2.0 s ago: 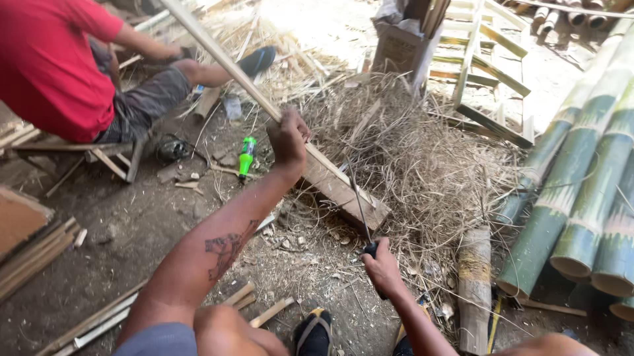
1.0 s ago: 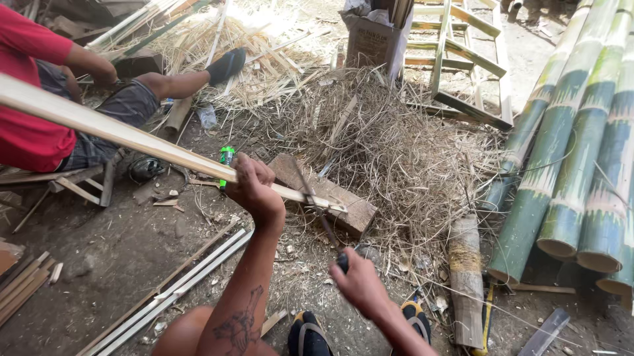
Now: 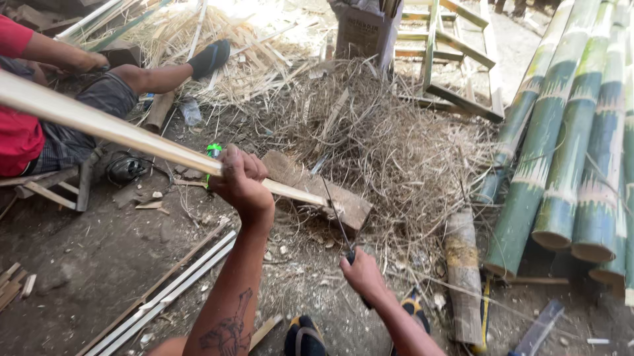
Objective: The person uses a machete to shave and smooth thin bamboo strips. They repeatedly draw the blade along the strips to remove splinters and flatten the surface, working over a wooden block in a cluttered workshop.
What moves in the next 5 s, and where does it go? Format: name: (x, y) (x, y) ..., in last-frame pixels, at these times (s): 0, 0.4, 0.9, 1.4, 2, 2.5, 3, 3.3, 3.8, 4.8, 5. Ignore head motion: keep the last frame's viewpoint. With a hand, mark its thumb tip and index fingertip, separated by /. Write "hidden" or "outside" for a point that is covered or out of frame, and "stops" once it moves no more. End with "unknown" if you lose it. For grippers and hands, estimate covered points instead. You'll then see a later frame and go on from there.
machete with dark handle: (340, 223) (350, 229) (348, 238) (362, 248) (364, 239) (345, 236) (357, 230) (332, 220) (360, 231) (334, 214) (339, 235)
long thin bamboo strip: (173, 153) (187, 150) (171, 155) (174, 159) (195, 162) (205, 161) (192, 162) (210, 141) (200, 129) stops
left hand: (233, 146)/(245, 173) (222, 138)/(235, 166) (208, 147)/(222, 173) (213, 163)/(240, 168) (250, 158)/(274, 181) (253, 153)/(277, 182) (245, 154)/(259, 184) (279, 152)/(280, 181) (250, 128)/(261, 158) (236, 145)/(259, 162) (233, 153)/(254, 169)
right hand: (340, 260)/(344, 265) (347, 258)/(354, 255) (350, 263)/(356, 264) (358, 270)/(362, 270) (368, 272)/(375, 264) (346, 263)/(348, 272) (358, 259)/(360, 269) (350, 270)/(350, 279) (362, 259)/(364, 266) (344, 252)/(348, 260) (346, 252)/(350, 260)

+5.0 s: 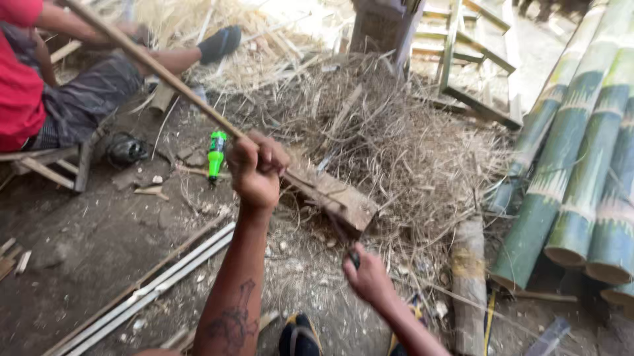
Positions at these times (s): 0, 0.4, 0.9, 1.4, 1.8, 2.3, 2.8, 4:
machete with dark handle: (343, 235) (354, 226) (342, 216) (358, 227) (358, 230) (285, 218) (253, 310) (331, 260)
long thin bamboo strip: (203, 107) (197, 111) (220, 125) (198, 127) (170, 208) (23, 323) outside (146, 332)
long thin pale bamboo strip: (158, 291) (158, 291) (158, 291) (158, 291) (158, 291) (158, 291) (158, 291) (135, 244)
left hand: (237, 141)/(259, 161) (223, 140)/(253, 157) (254, 155)/(279, 165) (217, 152)/(249, 164) (291, 192)/(292, 193) (148, 231)/(165, 230) outside (190, 287)/(192, 282)
right hand: (349, 254)/(353, 263) (363, 255)/(364, 260) (346, 262)/(346, 271) (358, 258)/(361, 264) (358, 255)/(364, 265) (296, 255)/(310, 259) (274, 334)/(290, 330) (327, 299)/(330, 309)

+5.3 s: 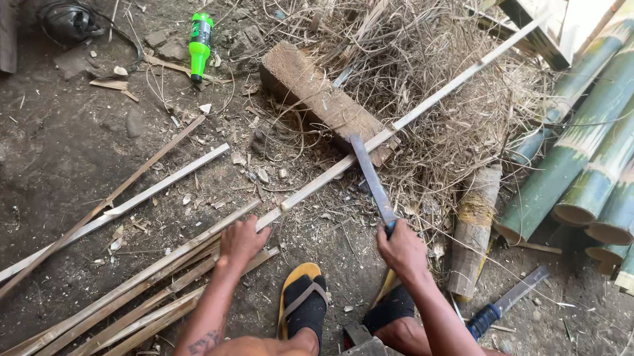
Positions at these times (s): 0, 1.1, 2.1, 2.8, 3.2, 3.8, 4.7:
machete with dark handle: (374, 186) (304, 210) (365, 176) (327, 208) (312, 219) (363, 180) (355, 176)
long thin pale bamboo strip: (317, 184) (342, 166) (346, 163) (334, 171) (324, 172) (284, 184) (301, 184)
left hand: (266, 229)/(258, 229) (240, 220)/(235, 221) (227, 235)/(216, 232) (219, 239)/(215, 244) (216, 236)/(210, 244) (186, 244)/(182, 256) (240, 214)/(236, 227)
right hand: (377, 226)/(394, 234) (337, 241)/(354, 245) (371, 222)/(385, 223) (370, 225)/(387, 228) (372, 227)/(387, 234) (373, 210)/(388, 215) (367, 210)/(379, 225)

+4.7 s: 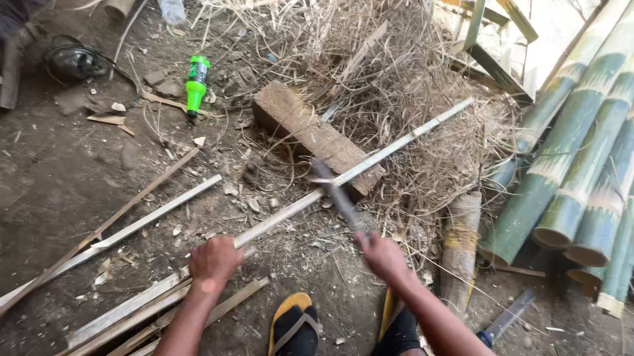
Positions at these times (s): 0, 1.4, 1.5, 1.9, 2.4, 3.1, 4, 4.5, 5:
machete with dark handle: (342, 203) (351, 196) (336, 200) (323, 209) (301, 233) (359, 196) (330, 205) (350, 203) (377, 182)
long thin pale bamboo strip: (287, 213) (280, 218) (280, 219) (279, 221) (274, 220) (248, 239) (271, 232) (252, 247) (246, 246)
left hand: (229, 243)/(225, 256) (234, 242)/(229, 252) (238, 245)/(234, 255) (231, 250)/(227, 261) (227, 246)/(221, 259) (185, 280)/(181, 282) (255, 244)/(253, 255) (238, 260)/(232, 260) (229, 263)/(224, 267)
right hand: (354, 235)/(366, 250) (360, 227)/(377, 232) (358, 232)/(367, 246) (354, 239)/(362, 248) (342, 249)/(359, 247) (373, 220)/(385, 230) (357, 234)/(369, 246) (368, 228)/(381, 246) (388, 214)/(400, 225)

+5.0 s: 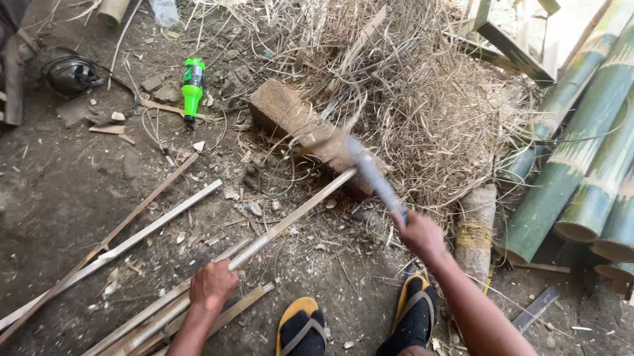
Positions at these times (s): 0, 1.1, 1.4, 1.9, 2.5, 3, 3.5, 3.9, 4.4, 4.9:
machete with dark handle: (378, 182) (356, 223) (361, 207) (358, 217) (368, 208) (373, 203) (359, 190) (358, 164) (326, 227) (330, 215)
long thin pale bamboo strip: (248, 252) (248, 216) (303, 188) (326, 207) (330, 202) (327, 202) (332, 201) (330, 185) (334, 189) (338, 187)
left hand: (230, 271)/(226, 274) (223, 227)/(226, 216) (297, 193)/(298, 194) (276, 276)/(274, 268) (308, 233)/(305, 236) (282, 261)/(285, 262) (294, 251)/(294, 256) (289, 235)/(290, 238) (289, 232)/(290, 236) (284, 236)/(286, 238)
right hand: (392, 216)/(405, 226) (345, 269)/(358, 271) (342, 254)/(353, 261) (345, 255)/(359, 264) (351, 253)/(366, 258) (383, 248)/(400, 255) (387, 213)/(414, 220) (385, 197)/(409, 208) (365, 244)/(380, 247) (363, 238)/(374, 235)

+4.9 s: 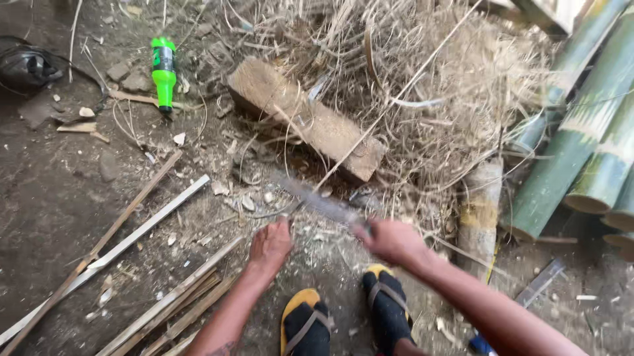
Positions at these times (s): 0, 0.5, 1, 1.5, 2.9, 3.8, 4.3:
machete with dark handle: (325, 206) (308, 220) (301, 224) (329, 181) (349, 173) (343, 191) (314, 227)
long thin pale bamboo strip: (332, 172) (323, 175) (325, 172) (318, 182) (315, 189) (339, 168) (308, 193)
left hand: (278, 229)/(280, 231) (264, 240)/(261, 245) (272, 235)/(268, 244) (275, 230)/(271, 235) (287, 231)/(284, 236) (316, 200)/(313, 205) (262, 240)/(261, 254)
right hand: (360, 230)/(373, 224) (358, 226)/(374, 218) (346, 235)/(363, 232) (363, 218)/(374, 219) (366, 212)/(381, 221) (377, 220)/(394, 221) (360, 233)/(375, 227)

